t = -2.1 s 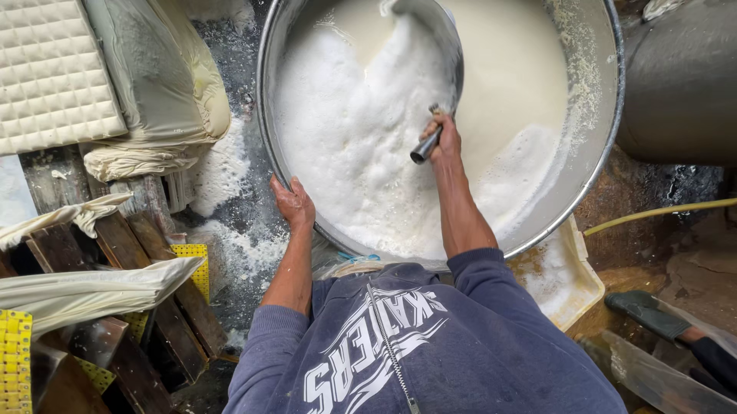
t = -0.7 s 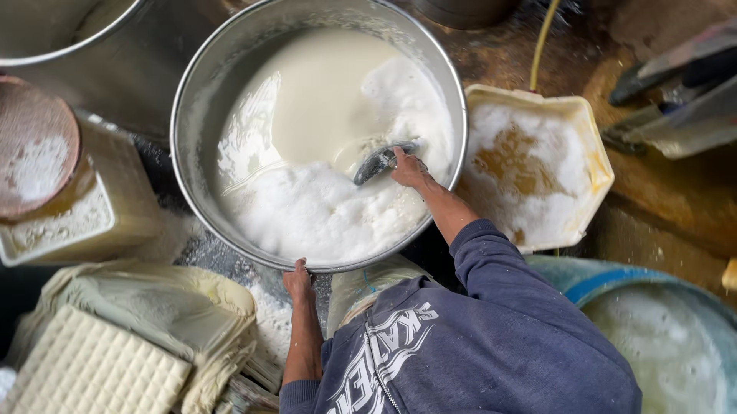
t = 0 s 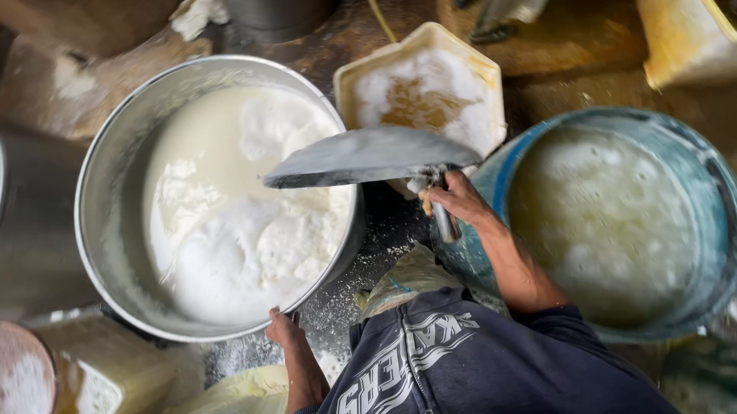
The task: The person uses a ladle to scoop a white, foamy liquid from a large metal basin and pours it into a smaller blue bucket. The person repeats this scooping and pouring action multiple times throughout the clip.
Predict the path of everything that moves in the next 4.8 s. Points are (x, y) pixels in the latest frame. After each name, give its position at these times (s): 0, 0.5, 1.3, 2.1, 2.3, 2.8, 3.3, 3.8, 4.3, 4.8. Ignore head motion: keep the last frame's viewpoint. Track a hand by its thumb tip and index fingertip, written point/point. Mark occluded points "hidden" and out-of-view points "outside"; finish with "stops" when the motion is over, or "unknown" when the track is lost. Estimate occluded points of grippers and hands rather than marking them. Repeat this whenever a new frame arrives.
large metal ladle: (378, 160) (590, 184) (541, 189) (337, 199) (299, 181) (497, 129) (541, 199) (546, 180) (369, 186) (300, 144)
left hand: (270, 302)/(280, 305) (278, 311)/(286, 318) (277, 289)/(292, 294) (276, 272)/(280, 278) (272, 273)/(276, 277) (259, 266)/(257, 268) (254, 258)/(257, 269) (264, 260)/(263, 265) (286, 262)/(286, 267) (277, 271)/(275, 271)
right hand: (421, 193)/(419, 185) (601, 227)/(609, 233) (542, 253)/(555, 267) (381, 238)/(386, 243) (344, 208)/(350, 215) (479, 176)/(479, 179) (512, 237)/(508, 246) (540, 249)/(541, 255) (405, 236)/(411, 244) (341, 190)/(346, 194)

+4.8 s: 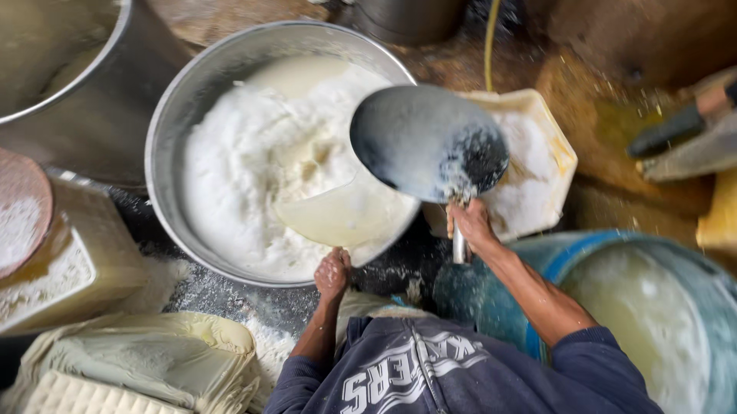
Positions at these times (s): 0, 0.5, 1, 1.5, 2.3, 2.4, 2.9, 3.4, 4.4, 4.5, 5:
large metal ladle: (430, 146) (651, 261) (592, 278) (598, 248) (405, 141) (407, 106) (325, 61) (260, 100) (359, 99) (375, 85) (322, 85)
left hand: (344, 251)/(340, 251) (350, 245)/(335, 242) (353, 246)/(340, 247) (369, 247)/(354, 244) (351, 236)/(350, 237) (349, 237)/(348, 236) (329, 238)/(321, 237) (343, 243)/(329, 240) (334, 227)/(325, 230) (333, 227)/(324, 230) (330, 232)/(326, 237)
right hand: (449, 204)/(450, 209) (614, 305)/(609, 310) (548, 312)/(542, 314) (586, 318)/(583, 328) (432, 193)/(433, 195) (440, 161)/(439, 156) (359, 87)/(361, 85) (288, 110)/(289, 104) (399, 105)/(389, 83) (418, 103)/(411, 86) (361, 120)/(364, 120)

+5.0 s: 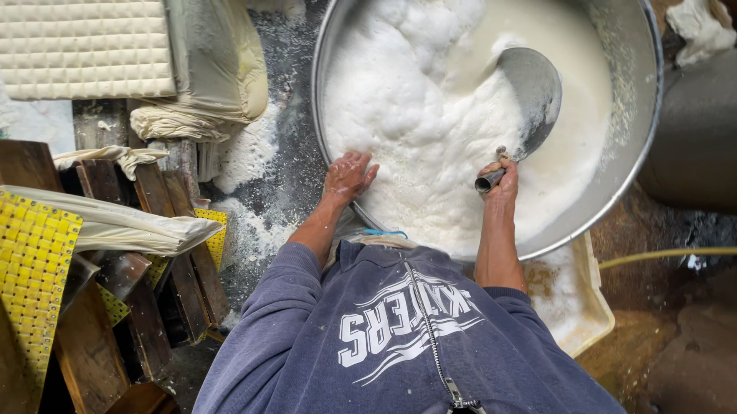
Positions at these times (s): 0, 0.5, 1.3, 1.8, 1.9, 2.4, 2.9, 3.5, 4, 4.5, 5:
large metal ladle: (533, 101) (447, 13) (495, 127) (535, 158) (525, 134) (472, 7) (458, 83) (542, 160) (524, 117) (470, 16) (471, 89)
left hand: (375, 167)/(366, 162) (364, 171)/(356, 166) (372, 158)/(368, 152) (375, 163)/(373, 153) (373, 165)/(371, 153) (360, 170)/(357, 159) (356, 172)/(354, 162) (358, 166)/(356, 153) (354, 168)/(353, 157) (350, 177)/(347, 167) (359, 175)/(356, 165)
right hand: (501, 157)/(502, 161) (458, 64)/(467, 57) (506, 170)/(535, 147) (509, 211)/(510, 212) (503, 189)/(502, 190) (477, 65)/(483, 57) (468, 113)/(490, 85) (539, 210)/(559, 195) (500, 167)/(501, 168) (478, 69)/(487, 57) (479, 121)/(503, 96)

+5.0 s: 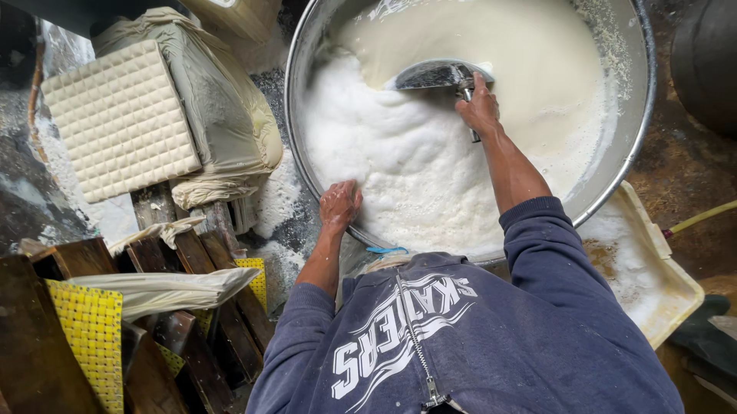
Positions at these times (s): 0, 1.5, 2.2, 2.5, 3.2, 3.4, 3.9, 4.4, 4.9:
large metal ladle: (443, 77) (441, 28) (467, 98) (513, 128) (486, 74) (454, 35) (416, 79) (481, 138) (471, 185)
left hand: (358, 191)/(353, 183) (362, 195)/(357, 186) (365, 193)/(361, 186) (367, 190)/(363, 181) (362, 192)/(357, 182) (360, 194)/(355, 183) (360, 197)/(355, 186) (377, 196)/(371, 191) (384, 197)/(385, 187)
right hand: (461, 105)/(479, 72) (453, 71)/(454, 64) (486, 128)/(504, 92) (534, 171)/(547, 148) (483, 134)/(484, 132) (462, 90)/(465, 83) (444, 103)/(452, 73) (489, 158)/(502, 138) (466, 204)/(491, 180)

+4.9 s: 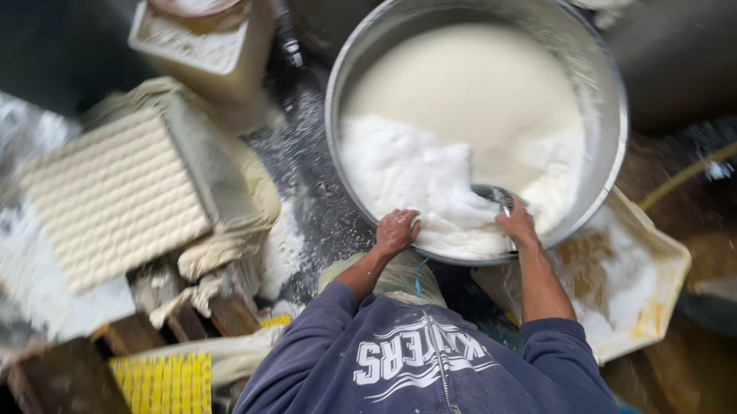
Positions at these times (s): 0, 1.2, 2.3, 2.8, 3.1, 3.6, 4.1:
large metal ladle: (494, 197) outside (606, 359) (505, 224) (561, 174) outside outside
left hand: (420, 223)/(417, 214) (399, 231)/(394, 225) (445, 215)/(445, 209) (429, 207)/(435, 208) (439, 217)/(439, 217) (449, 221)/(444, 215) (439, 217)/(434, 211)
right hand: (496, 214)/(511, 188) outside (554, 404)/outside (497, 281)/(493, 291) (547, 247)/(546, 249) outside (531, 401)/(521, 407)

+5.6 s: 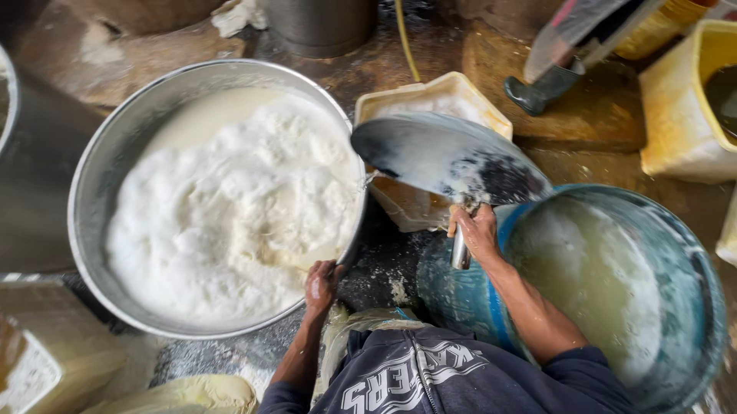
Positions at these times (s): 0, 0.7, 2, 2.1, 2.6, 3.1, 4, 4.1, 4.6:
large metal ladle: (449, 160) (596, 272) (378, 208) (361, 194) (240, 118) (143, 184) (182, 228) (199, 201) (264, 112)
left hand: (341, 267)/(334, 263) (339, 257)/(333, 255) (262, 327)/(245, 324) (256, 330)/(237, 332) (240, 323)/(231, 339) (239, 347)/(233, 363) (223, 332)/(216, 351) (224, 323)/(215, 342) (234, 307)/(227, 321)
right hand: (456, 212)/(456, 215) (554, 303)/(546, 311) (413, 255)/(419, 257) (394, 239)/(399, 243) (285, 134)/(283, 120) (175, 226)/(180, 224) (201, 222)/(171, 198) (216, 196)/(192, 168) (305, 129)/(304, 123)

